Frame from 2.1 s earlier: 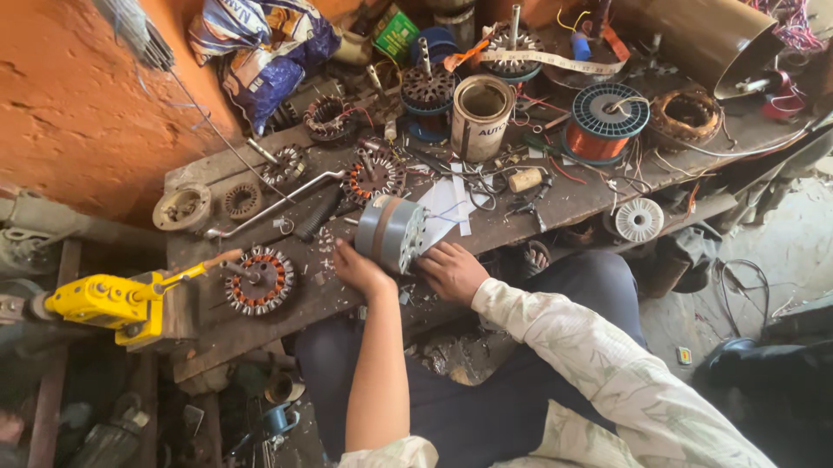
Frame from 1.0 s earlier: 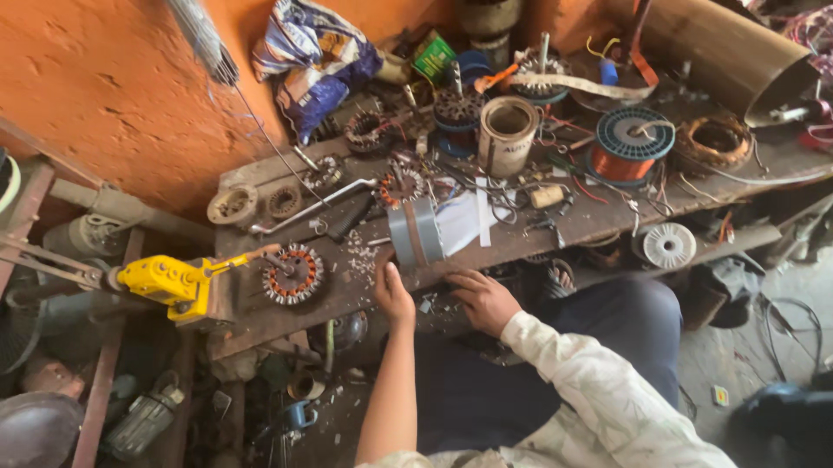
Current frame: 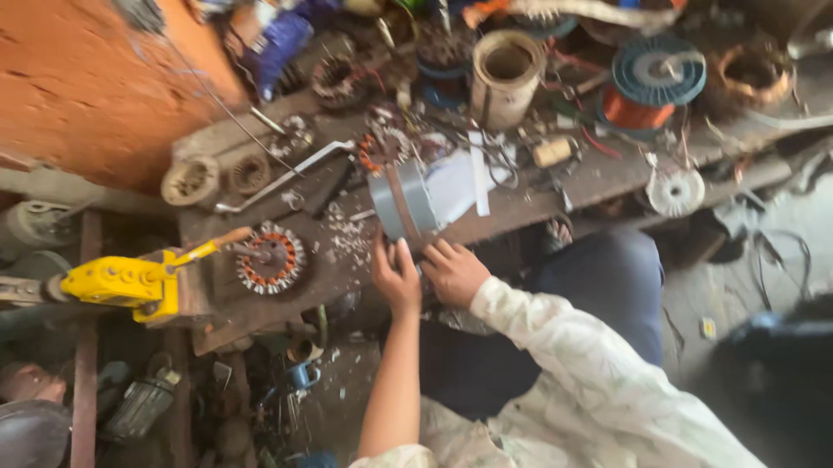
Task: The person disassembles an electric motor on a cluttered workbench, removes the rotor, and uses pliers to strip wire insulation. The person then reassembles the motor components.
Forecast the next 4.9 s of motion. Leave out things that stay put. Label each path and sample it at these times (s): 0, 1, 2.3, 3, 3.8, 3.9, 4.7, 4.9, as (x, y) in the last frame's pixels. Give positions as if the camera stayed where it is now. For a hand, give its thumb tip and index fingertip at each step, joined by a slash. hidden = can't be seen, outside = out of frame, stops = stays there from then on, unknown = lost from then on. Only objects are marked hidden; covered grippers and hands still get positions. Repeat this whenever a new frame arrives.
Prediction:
grey electric motor with brown band: (402, 203) (390, 194) (386, 206) (385, 205) (369, 201) (367, 206) stops
left hand: (400, 242)/(381, 228) (432, 215)/(362, 219) (413, 226)/(359, 207) (414, 224)/(345, 215) (373, 223)/(332, 211) (366, 229)/(332, 217) (364, 235)/(331, 225) (363, 235)/(330, 224)
right hand: (438, 286)/(431, 272) (464, 300)/(453, 282) (468, 314)/(468, 306) (460, 355)/(457, 345) (418, 216)/(418, 204) (408, 214)/(411, 202) (413, 245)/(416, 238) (415, 254)/(415, 255)

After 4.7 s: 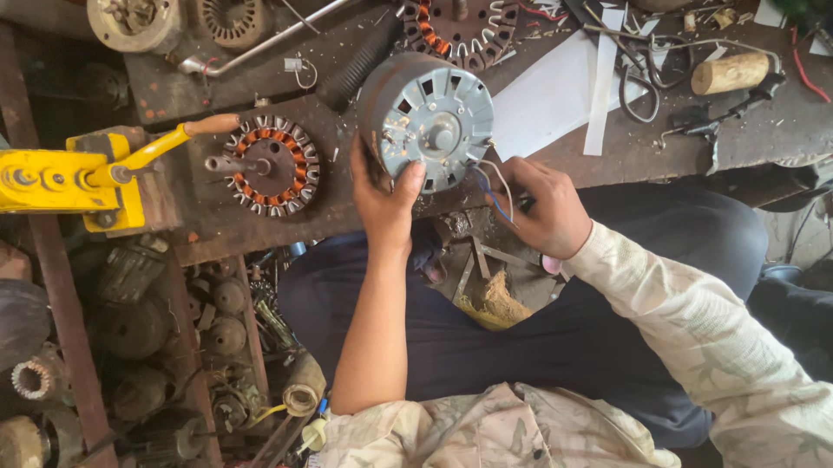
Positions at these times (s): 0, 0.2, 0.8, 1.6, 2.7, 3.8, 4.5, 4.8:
grey electric motor with brown band: (427, 121) (426, 121) (430, 121) (429, 125) (426, 131) (444, 99) (413, 123) (418, 114)
left hand: (421, 168)/(366, 127) (420, 167)/(364, 127) (416, 164)/(370, 127) (444, 168)/(352, 139) (423, 148)/(341, 118) (442, 95)/(356, 70) (398, 161)/(341, 112) (420, 155)/(343, 106)
right hand: (493, 198)/(499, 186) (490, 210)/(488, 207) (495, 234)/(487, 260) (477, 292)/(476, 277) (507, 257)/(511, 249) (507, 298)/(516, 297) (470, 313)/(471, 295) (490, 309)/(490, 281)

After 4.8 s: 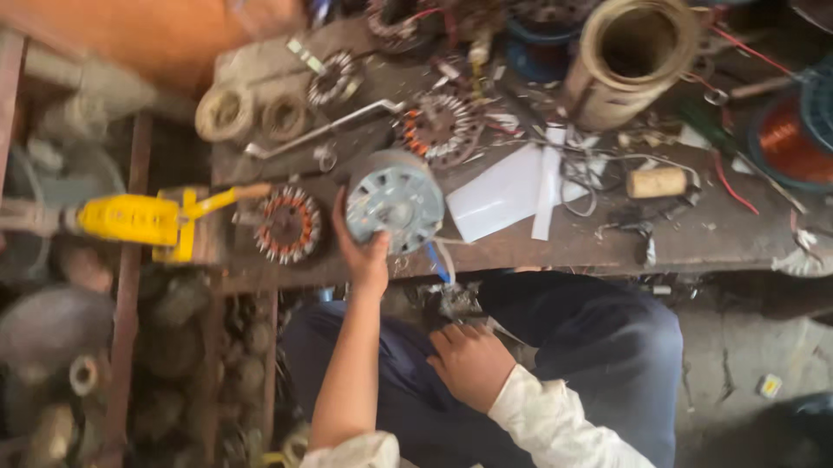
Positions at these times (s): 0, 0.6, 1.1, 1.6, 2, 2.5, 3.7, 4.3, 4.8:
grey electric motor with brown band: (393, 202) (412, 222) (434, 237) (440, 231) (443, 230) (440, 236) (447, 239) (439, 235) (451, 229)
left hand: (387, 231)/(342, 189) (420, 252)/(369, 195) (449, 266)/(383, 206) (451, 261)/(389, 199) (448, 257)/(394, 200) (443, 265)/(400, 204) (447, 280)/(396, 204) (434, 279)/(389, 204) (426, 286)/(386, 210)
right hand: (430, 364)/(435, 341) (424, 394)/(415, 364) (430, 390)/(427, 367) (492, 388)/(496, 376) (509, 381)/(520, 375) (508, 379)/(512, 361) (633, 251)/(637, 241) (650, 239)/(644, 225) (655, 242)/(645, 220)

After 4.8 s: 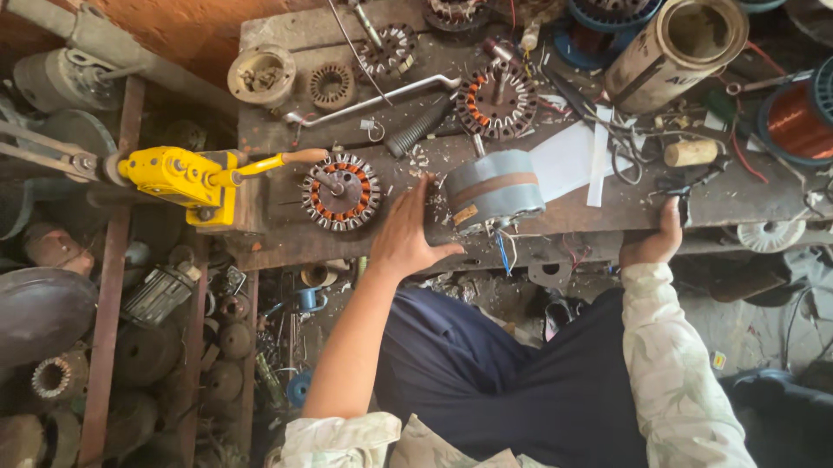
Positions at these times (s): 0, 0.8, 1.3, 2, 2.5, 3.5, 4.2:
left hand: (460, 254)/(421, 174) (445, 248)/(448, 190) (446, 246)/(447, 181) (438, 248)/(434, 186) (441, 241)/(431, 176) (448, 242)/(436, 174) (421, 264)/(410, 247)
right hand: (676, 202)/(662, 184) (678, 191)/(668, 173) (685, 185)/(668, 164) (672, 195)/(662, 181) (678, 203)/(668, 189) (673, 198)/(660, 188) (618, 273)/(614, 269)

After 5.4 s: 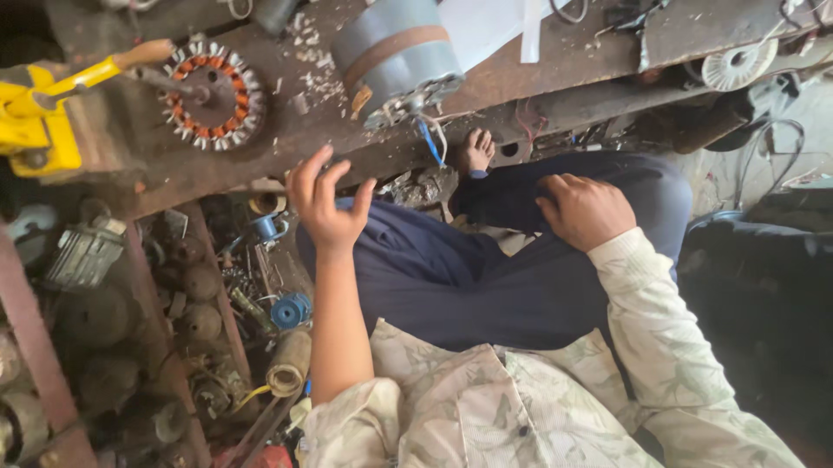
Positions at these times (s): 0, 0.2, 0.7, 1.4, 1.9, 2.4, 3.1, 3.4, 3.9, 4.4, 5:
left hand: (371, 177)/(346, 166) (368, 178)/(349, 176) (349, 174)/(331, 186) (138, 197)/(146, 184) outside outside (282, 2)/(275, 59) (363, 70)/(345, 117) (424, 169)/(401, 208) (418, 150)/(402, 179) (400, 129)/(357, 103)
right hand: (538, 201)/(543, 188) (536, 197)/(543, 184) (503, 191)/(496, 161) (584, 330)/(580, 303) (594, 231)/(600, 200) (568, 226)/(576, 206) (565, 239)/(575, 225) (564, 251)/(573, 235) (552, 282)/(554, 265) (530, 257)/(537, 241) (512, 252)/(511, 232)

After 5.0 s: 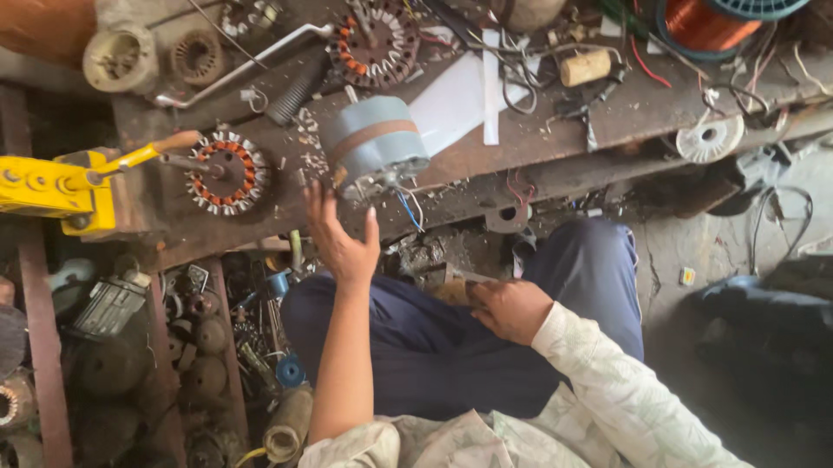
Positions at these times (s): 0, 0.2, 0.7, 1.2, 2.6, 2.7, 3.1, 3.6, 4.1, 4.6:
grey electric motor with brown band: (374, 147) (374, 147) (374, 147) (374, 147) (358, 176) (359, 174) (373, 173) (381, 177) (377, 180) (369, 163)
red-handled pliers: hidden hidden hidden hidden hidden hidden hidden outside (757, 315) (445, 361)
left hand: (370, 211)/(330, 193) (366, 212)/(331, 193) (404, 65)/(395, 46) (446, 63)/(426, 58) (350, 110)/(345, 116) (348, 107)/(342, 115) (368, 106)/(360, 113) (378, 110)/(365, 113) (375, 116)/(357, 118) (356, 98)/(339, 101)
right hand: (478, 317)/(478, 297) (474, 315)/(475, 295) (478, 300)/(480, 284) (690, 200)/(659, 206) (419, 214)/(415, 190) (424, 225)/(420, 196) (536, 225)/(538, 200) outside (752, 325)/(753, 311) (444, 395)/(432, 349)

